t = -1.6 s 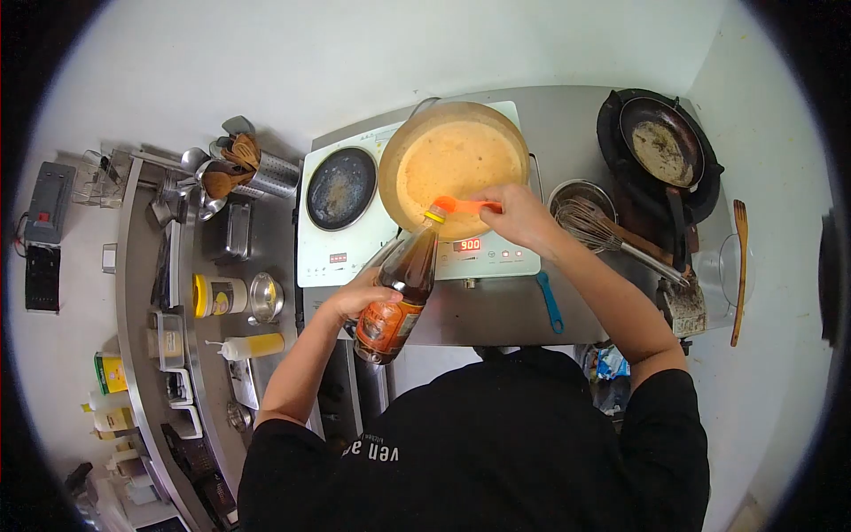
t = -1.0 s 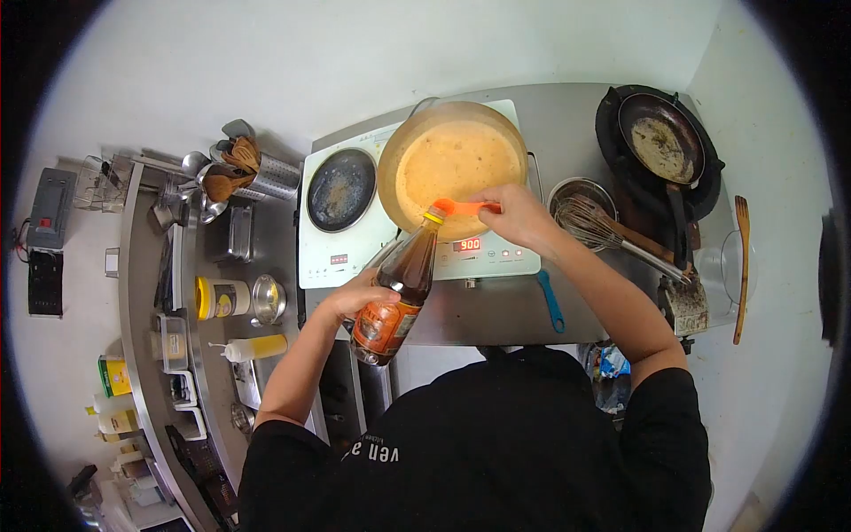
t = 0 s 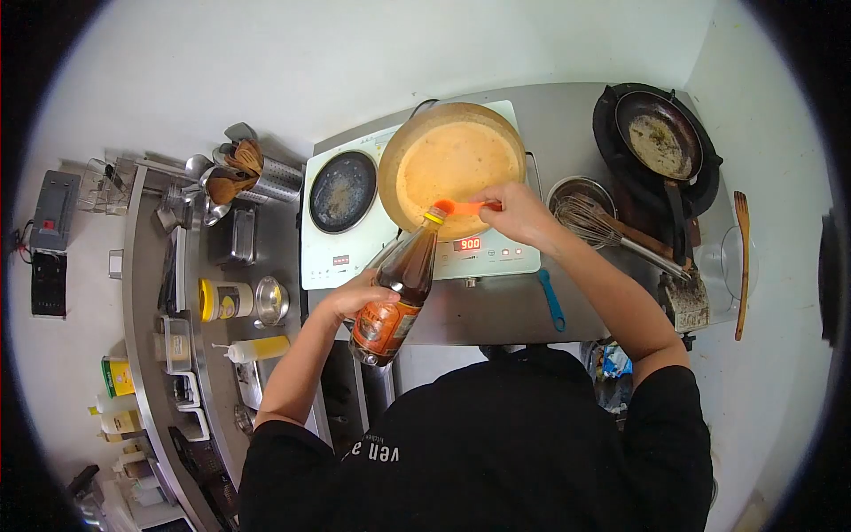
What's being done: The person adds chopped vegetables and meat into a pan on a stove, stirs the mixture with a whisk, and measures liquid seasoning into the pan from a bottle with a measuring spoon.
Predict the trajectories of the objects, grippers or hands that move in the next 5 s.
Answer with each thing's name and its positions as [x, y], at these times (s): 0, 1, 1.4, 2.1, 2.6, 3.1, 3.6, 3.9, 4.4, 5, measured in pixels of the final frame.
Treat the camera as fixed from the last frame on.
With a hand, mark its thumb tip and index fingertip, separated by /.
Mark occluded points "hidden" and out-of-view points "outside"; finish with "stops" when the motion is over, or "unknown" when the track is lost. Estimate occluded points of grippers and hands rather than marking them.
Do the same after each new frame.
orange measuring spoon: [464, 207] [462, 188] [462, 189] [468, 205] [468, 207] [468, 206] [470, 207] [470, 207] [468, 208] [463, 186]
left hand: [395, 299]/[405, 273] [399, 296]/[409, 262] [401, 290]/[413, 265] [402, 294]/[412, 271] [401, 294]/[411, 274] [400, 293]/[409, 271] [399, 294]/[410, 272] [399, 295]/[409, 271] [396, 294]/[406, 267] [404, 295]/[417, 258]
right hand: [485, 213]/[475, 202] [485, 199]/[473, 184] [487, 197]/[477, 180] [491, 213]/[481, 200] [491, 214]/[483, 203] [490, 214]/[482, 202] [492, 213]/[483, 202] [492, 214]/[484, 202] [490, 213]/[482, 203] [489, 199]/[478, 184]

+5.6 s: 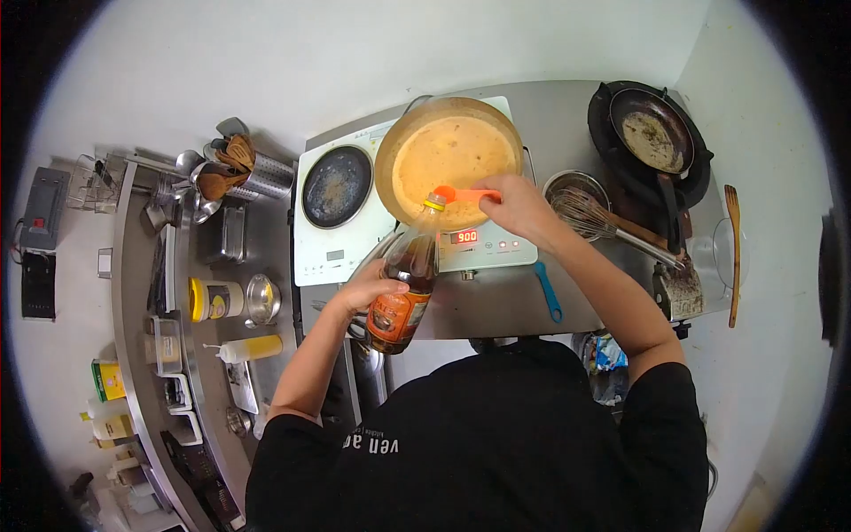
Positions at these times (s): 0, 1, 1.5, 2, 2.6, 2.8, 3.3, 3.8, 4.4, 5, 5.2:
sauce bottle with orange label: [404, 283] [398, 291] [398, 291] [400, 284] [407, 290] [409, 301] [408, 309] stops
orange measuring spoon: [464, 194] [467, 205] [468, 207] [467, 196] [448, 155] [488, 199] [503, 210] [503, 300] stops
yellow bottle cap: hidden hidden hidden hidden hidden hidden hidden [334, 358] [365, 317] stops
metal whisk: [608, 230] [608, 230] [608, 230] [608, 230] [608, 230] [608, 230] [608, 230] [608, 230] [602, 229] [447, 182] [478, 187]
left hand: [406, 288]/[417, 265] [401, 293]/[407, 277] [401, 293]/[408, 278] [405, 291]/[412, 268] [429, 318]/[400, 274] [431, 322]/[399, 288] [426, 331]/[393, 296] [339, 359]/[329, 343] [378, 316]/[363, 300] [379, 311]/[351, 293] [372, 324]/[348, 298]
right hand: [488, 199]/[479, 187] [490, 212]/[480, 200] [491, 212]/[481, 200] [492, 204]/[482, 193] [491, 187]/[471, 160] [511, 228]/[491, 198] [514, 243]/[507, 218] [515, 315]/[513, 295] [634, 252]/[631, 233] [478, 202]/[477, 188] [503, 203]/[497, 197]

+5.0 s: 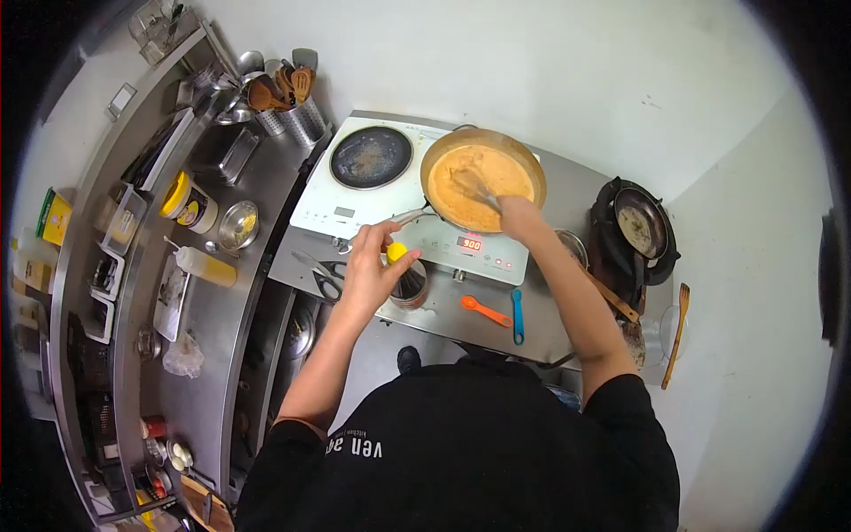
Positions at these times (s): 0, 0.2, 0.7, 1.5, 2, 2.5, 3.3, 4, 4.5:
metal whisk: [481, 193] [512, 203] [487, 188] [511, 212] [498, 183] [520, 206] [491, 184] [484, 193] [517, 189]
left hand: [413, 253]/[398, 227] [405, 261]/[400, 226] [402, 260]/[384, 227] [386, 238]/[373, 226] [396, 236]/[380, 229] [401, 235]/[386, 230] [407, 238]/[382, 239] stops
right hand: [503, 216]/[505, 207] [531, 220]/[525, 216] [514, 212]/[516, 209] [524, 216]/[531, 212] [509, 205]/[516, 200] [528, 219]/[530, 211] [516, 212]/[520, 208] [507, 211]/[512, 207] [529, 208]/[529, 202]

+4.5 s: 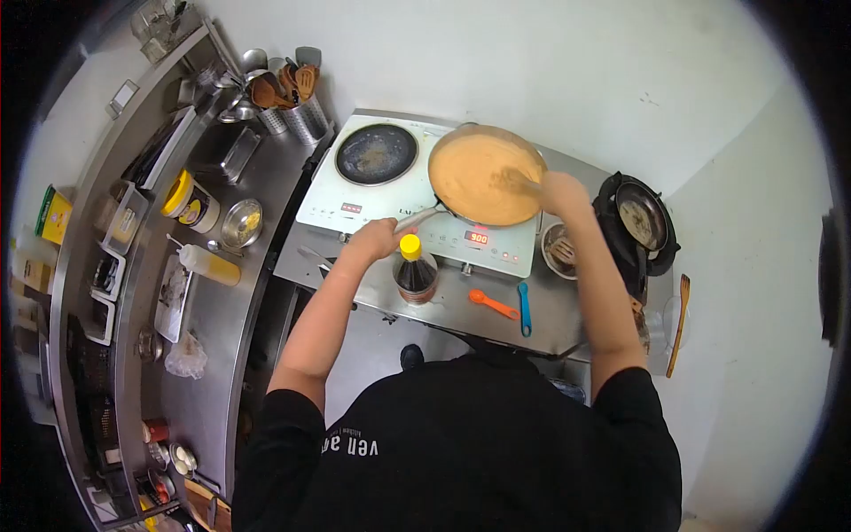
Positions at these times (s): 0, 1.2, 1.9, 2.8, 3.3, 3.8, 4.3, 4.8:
metal whisk: [524, 184] [493, 154] [538, 203] [513, 199] [504, 178] [506, 202] [506, 177] [507, 200]
right hand: [536, 201]/[535, 196] [500, 155]/[517, 177] [575, 203]/[567, 193] [535, 209]/[541, 206] [525, 201]/[529, 197] [533, 211]/[533, 211] [523, 200]/[532, 197] [526, 211]/[530, 207]

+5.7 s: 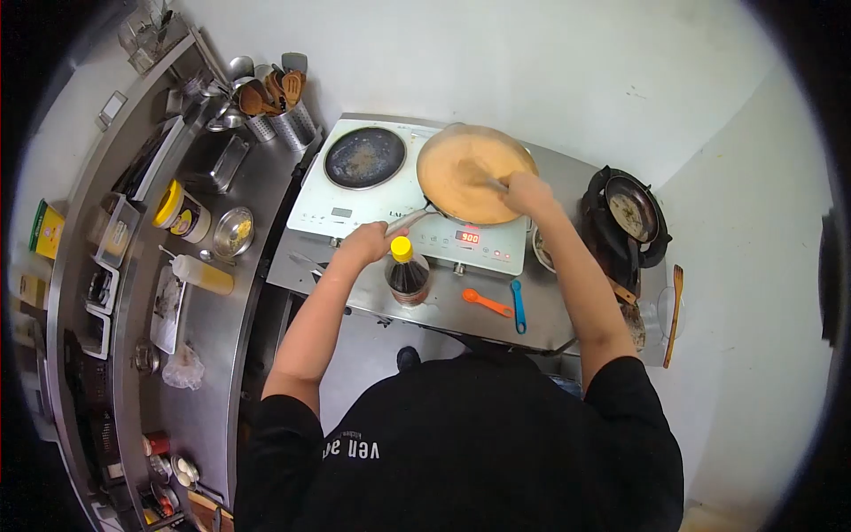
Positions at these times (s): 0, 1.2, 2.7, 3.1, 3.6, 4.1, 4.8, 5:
metal whisk: [487, 178] [514, 186] [492, 179] [482, 188] [514, 199] [492, 175] [491, 176] [501, 191]
right hand: [507, 199]/[509, 189] [526, 195]/[527, 188] [501, 191]/[521, 190] [501, 199]/[505, 192] [530, 198]/[531, 195] [513, 194]/[519, 185] [503, 192]/[510, 185] [531, 211]/[529, 198]

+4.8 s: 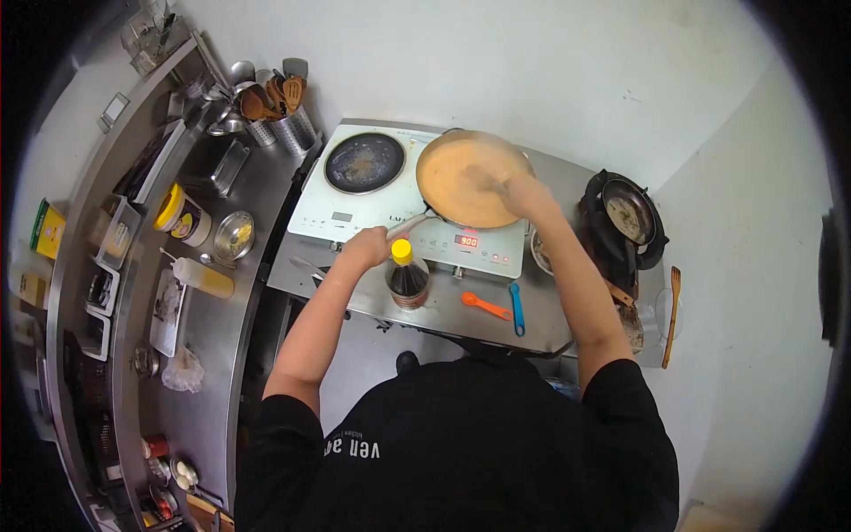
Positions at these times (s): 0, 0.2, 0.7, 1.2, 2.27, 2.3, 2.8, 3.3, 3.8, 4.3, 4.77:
metal whisk: [489, 181] [499, 195] [517, 200] [496, 181] [490, 182] [482, 188] [520, 203] [483, 198] [506, 200] [485, 186] [500, 206]
right hand: [501, 197]/[508, 190] [528, 214]/[527, 202] [542, 229]/[542, 215] [516, 201]/[521, 197] [509, 201]/[517, 194] [506, 202]/[512, 193] [545, 249]/[547, 228] [508, 213]/[507, 210] [521, 201]/[526, 200] [501, 199]/[514, 192] [524, 209]/[527, 208]

